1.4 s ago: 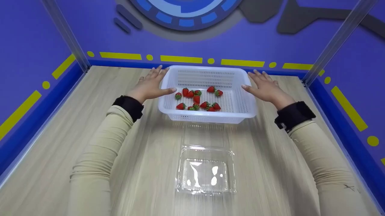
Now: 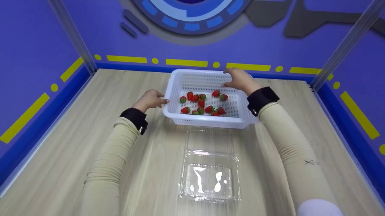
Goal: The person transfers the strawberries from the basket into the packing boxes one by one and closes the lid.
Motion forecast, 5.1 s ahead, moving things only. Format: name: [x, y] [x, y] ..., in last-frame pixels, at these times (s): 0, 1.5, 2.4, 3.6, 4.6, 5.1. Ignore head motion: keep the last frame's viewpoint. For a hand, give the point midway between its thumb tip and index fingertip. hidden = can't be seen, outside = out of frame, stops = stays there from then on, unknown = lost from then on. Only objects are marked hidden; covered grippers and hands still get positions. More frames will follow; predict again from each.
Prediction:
red strawberry: [216, 94] [216, 93] [215, 93] [214, 90] [219, 76] [225, 81]
right hand: [225, 82] [219, 91] [220, 99] [215, 93] [220, 79] [226, 85]

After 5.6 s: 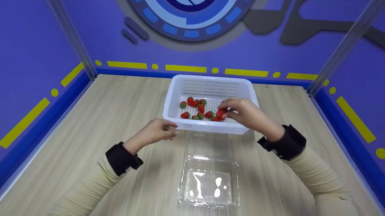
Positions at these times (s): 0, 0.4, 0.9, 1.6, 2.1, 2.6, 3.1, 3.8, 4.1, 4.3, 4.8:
red strawberry: [221, 113] [221, 140] [217, 173] [214, 191] stops
left hand: [179, 133] [182, 152] [184, 173] [186, 180] [186, 180] [186, 180] [187, 178] [177, 153] [175, 133] [174, 121] [172, 104]
right hand: [222, 116] [222, 142] [217, 175] [216, 194] [215, 196] [214, 196] [214, 196] [218, 168] [224, 140] [225, 125] [225, 102]

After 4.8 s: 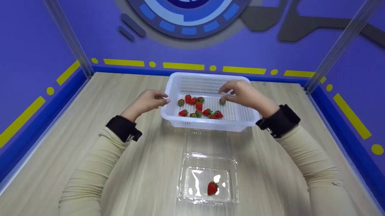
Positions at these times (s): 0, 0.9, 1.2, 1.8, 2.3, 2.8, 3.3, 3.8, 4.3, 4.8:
right hand: [223, 99] [222, 87] [223, 88] [224, 94] [224, 100] [222, 102] stops

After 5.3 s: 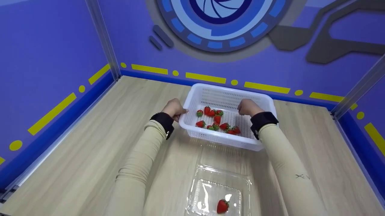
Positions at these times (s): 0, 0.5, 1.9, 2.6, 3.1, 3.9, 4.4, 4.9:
red strawberry: hidden [245, 96] [255, 121] [246, 154] [243, 180] [232, 215] [230, 213] [227, 212]
left hand: [187, 115] [187, 115] [197, 119] [198, 150] [195, 163] [194, 187] [196, 189] [196, 191]
right hand: [241, 114] [245, 102] [255, 125] [248, 160] [243, 185] outside outside [229, 215]

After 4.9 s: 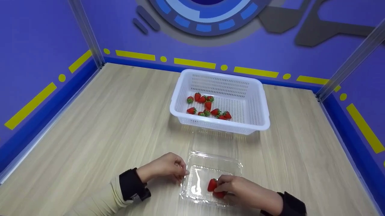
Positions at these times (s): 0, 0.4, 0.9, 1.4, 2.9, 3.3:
left hand: [189, 176] [188, 177] [188, 177] [189, 175] [184, 77] [184, 74]
right hand: [222, 197] [220, 197] [220, 197] [220, 196] [256, 74] [249, 63]

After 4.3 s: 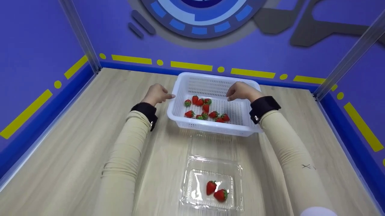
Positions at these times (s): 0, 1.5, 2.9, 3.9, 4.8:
red strawberry: [225, 118] [225, 117] [229, 104] [241, 92] [233, 172]
left hand: [173, 97] [176, 104] [176, 104] [192, 88] [192, 154]
right hand: [230, 101] [227, 118] [229, 106] [242, 96] [233, 175]

